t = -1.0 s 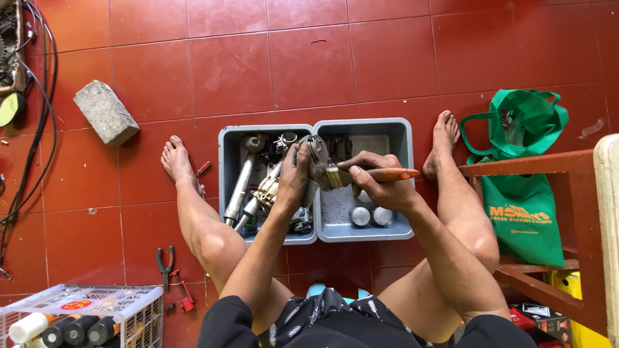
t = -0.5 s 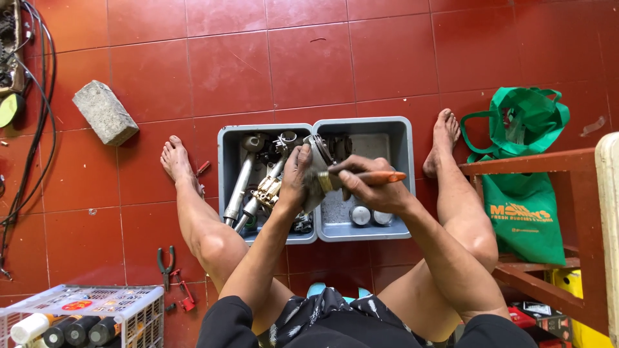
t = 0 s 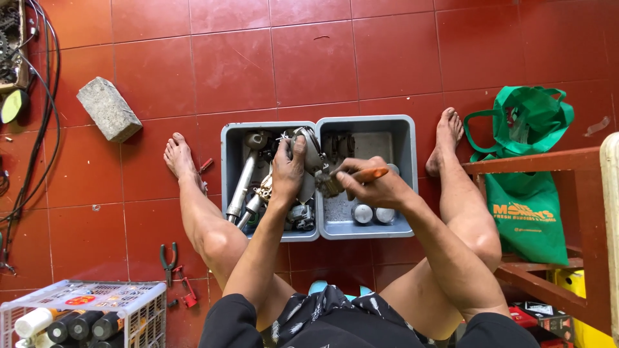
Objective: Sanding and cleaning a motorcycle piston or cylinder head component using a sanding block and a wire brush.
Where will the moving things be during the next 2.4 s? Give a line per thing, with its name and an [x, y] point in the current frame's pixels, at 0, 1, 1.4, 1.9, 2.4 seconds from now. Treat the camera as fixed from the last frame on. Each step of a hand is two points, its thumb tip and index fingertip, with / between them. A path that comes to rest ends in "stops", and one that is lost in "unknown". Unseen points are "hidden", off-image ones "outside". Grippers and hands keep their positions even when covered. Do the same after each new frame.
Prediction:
gray metal engine component: [310, 157] [315, 164] [326, 164] [323, 162] [312, 159]
orange-handled brush: [352, 179] [373, 158] [362, 156] [369, 152] [356, 176]
left hand: [302, 139]/[301, 149] [291, 147]/[321, 161] [308, 148]/[339, 167] [311, 147]/[332, 150] [294, 138]/[315, 155]
right hand: [336, 177]/[337, 184] [451, 112]/[452, 118] [352, 147]/[349, 138] [362, 146]/[357, 132] [342, 174]/[335, 163]

